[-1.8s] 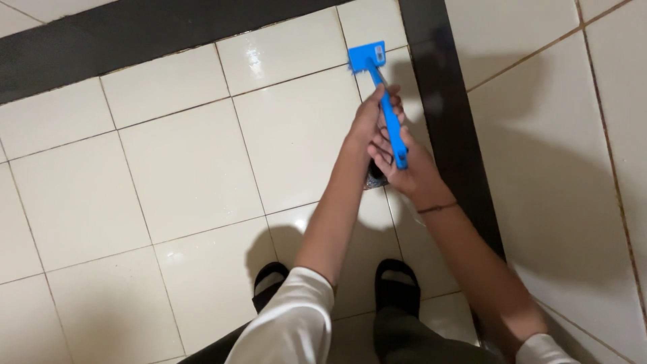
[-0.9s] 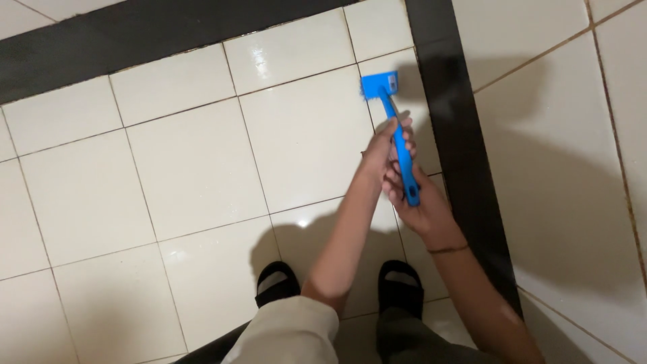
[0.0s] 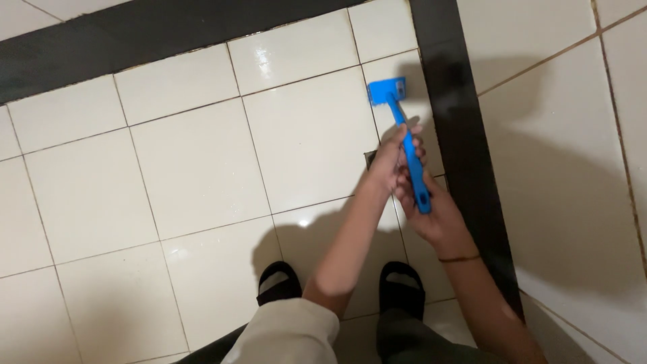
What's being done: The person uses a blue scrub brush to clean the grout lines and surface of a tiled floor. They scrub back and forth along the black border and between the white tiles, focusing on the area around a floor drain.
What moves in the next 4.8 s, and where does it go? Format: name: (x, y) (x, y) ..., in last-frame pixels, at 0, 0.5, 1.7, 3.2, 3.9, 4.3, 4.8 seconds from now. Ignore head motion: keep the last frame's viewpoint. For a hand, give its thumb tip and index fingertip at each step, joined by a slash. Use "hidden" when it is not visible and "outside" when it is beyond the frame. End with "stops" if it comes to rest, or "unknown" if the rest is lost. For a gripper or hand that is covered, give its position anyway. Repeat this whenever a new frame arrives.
blue scrub brush: (407, 142) (399, 103) (401, 95) (426, 115) (435, 171) (413, 122) (416, 132)
left hand: (402, 125)/(419, 131) (395, 82)/(412, 87) (397, 77)/(413, 83) (423, 95)/(436, 103) (432, 154)/(444, 163) (409, 100)/(421, 109) (411, 111)/(421, 122)
right hand: (427, 169)/(407, 170) (417, 126)/(395, 131) (421, 119)/(402, 118) (445, 141)/(429, 142) (453, 202)/(440, 198) (430, 142)/(416, 141) (430, 153)/(415, 151)

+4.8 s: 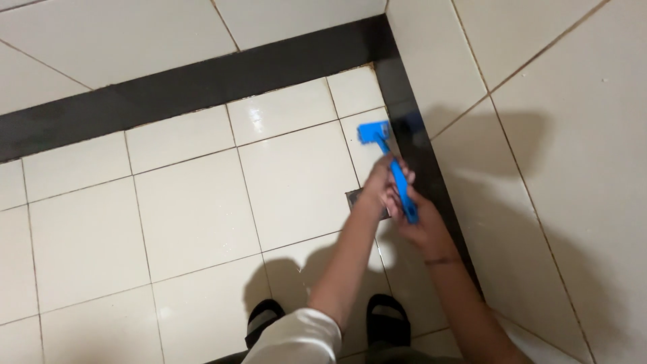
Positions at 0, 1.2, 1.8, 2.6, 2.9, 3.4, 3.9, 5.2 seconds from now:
blue scrub brush: (394, 169) (395, 185) (391, 197) (394, 229) (378, 191) (398, 226) (377, 189) (369, 158)
left hand: (389, 152)/(399, 161) (389, 171)/(398, 178) (384, 179)/(394, 187) (388, 211)/(399, 219) (371, 172)/(381, 179) (392, 213)/(404, 217) (373, 172)/(383, 178) (363, 142)/(375, 148)
right hand: (408, 186)/(395, 185) (413, 204)/(400, 202) (411, 218)/(398, 212) (413, 257)/(395, 251) (393, 210)/(377, 206) (422, 259)/(404, 252) (395, 209)/(378, 206) (385, 178)/(367, 177)

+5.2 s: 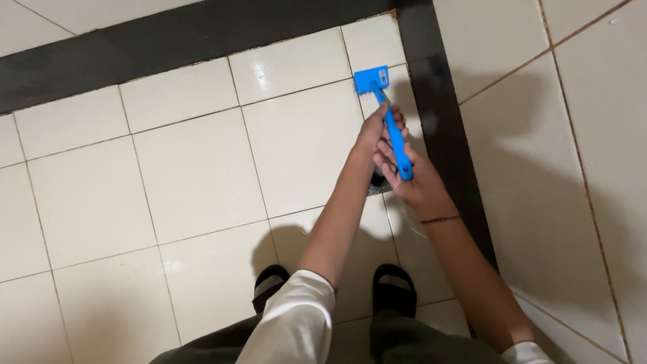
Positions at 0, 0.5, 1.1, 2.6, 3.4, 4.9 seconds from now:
blue scrub brush: (390, 120) (415, 184) (378, 118) (324, 102) (342, 98) (372, 128)
left hand: (385, 102)/(398, 109) (409, 168)/(425, 173) (372, 97)/(382, 108) (330, 86)/(335, 103) (340, 83)/(349, 102) (366, 109)/(380, 114)
right hand: (407, 143)/(387, 141) (436, 218)/(412, 212) (391, 136)/(371, 137) (326, 107)/(312, 120) (348, 97)/(341, 115) (382, 131)/(365, 144)

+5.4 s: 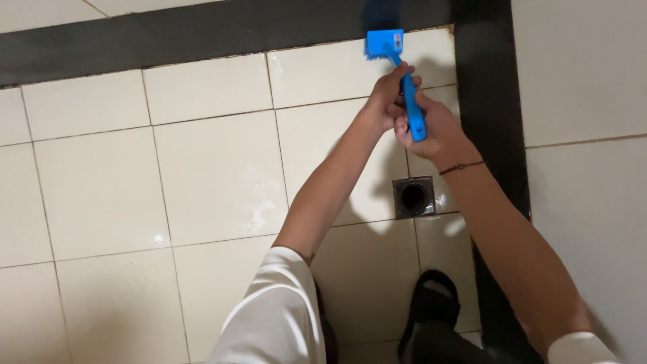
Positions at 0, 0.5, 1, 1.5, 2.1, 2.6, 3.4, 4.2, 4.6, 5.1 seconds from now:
blue scrub brush: (407, 84) (410, 136) (404, 82) (397, 134) (387, 82) (374, 137) (365, 124) (354, 139) (350, 96) (352, 141)
left hand: (402, 63)/(414, 69) (407, 115)/(421, 122) (401, 60)/(412, 68) (400, 116)/(403, 135) (383, 63)/(394, 72) (369, 118)/(382, 122) (360, 99)/(373, 110) (348, 124)/(379, 139) (349, 78)/(367, 81) (347, 122)/(361, 126)
right hand: (418, 89)/(399, 99) (422, 141)/(401, 153) (416, 88)/(397, 98) (407, 141)/(387, 155) (399, 91)/(380, 103) (385, 142)/(364, 163) (371, 128)/(358, 144) (364, 144)/(352, 159) (354, 100)/(345, 111) (362, 153)/(342, 152)

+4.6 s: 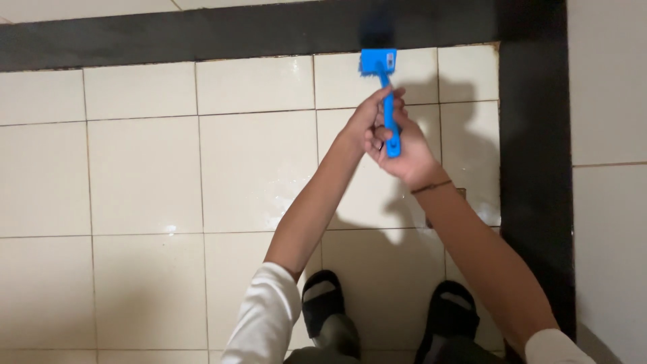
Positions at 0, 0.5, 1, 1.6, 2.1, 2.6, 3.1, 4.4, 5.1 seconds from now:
blue scrub brush: (388, 101) (387, 143) (374, 110) (371, 158) (360, 104) (358, 158) (354, 106) (337, 116) (328, 130)
left hand: (389, 84)/(404, 89) (383, 125)/(395, 130) (374, 91)/(389, 94) (367, 138)/(378, 145) (359, 84)/(370, 92) (355, 138)/(364, 147) (353, 84)/(363, 95) (334, 95)/(345, 104) (325, 107)/(334, 114)
right hand: (393, 105)/(384, 114) (398, 154)/(378, 152) (385, 122)/(368, 128) (386, 172)/(367, 175) (371, 115)/(354, 122) (372, 176)/(353, 177) (363, 115)/(347, 123) (347, 128)/(328, 133) (335, 141)/(319, 149)

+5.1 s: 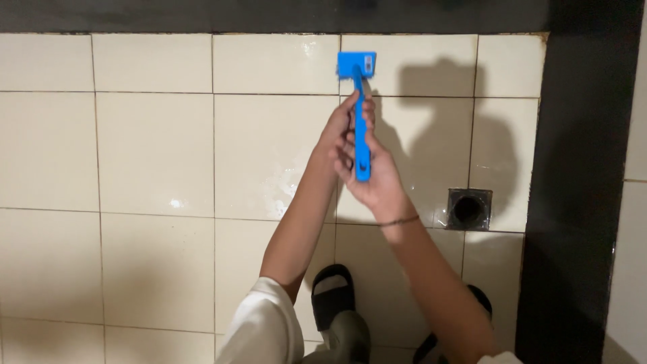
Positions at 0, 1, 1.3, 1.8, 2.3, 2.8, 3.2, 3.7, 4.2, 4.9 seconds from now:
blue scrub brush: (360, 114) (360, 114) (366, 88) (355, 162) (375, 92) (375, 163) (390, 100) (411, 141) (414, 91) (423, 133)
left hand: (358, 89)/(367, 97) (358, 91)/(367, 100) (365, 61)/(375, 72) (353, 142)/(364, 150) (374, 69)/(386, 80) (371, 141)/(383, 148) (386, 74)/(400, 84) (407, 120)/(420, 129) (412, 65)/(423, 80) (428, 116)/(437, 119)
right hand: (369, 127)/(351, 135) (369, 131)/(350, 137) (377, 105)/(356, 109) (364, 187)/(340, 193) (387, 104)/(362, 116) (387, 184)/(363, 197) (401, 115)/(376, 128) (427, 161)/(399, 176) (421, 104)/(402, 110) (436, 142)/(414, 155)

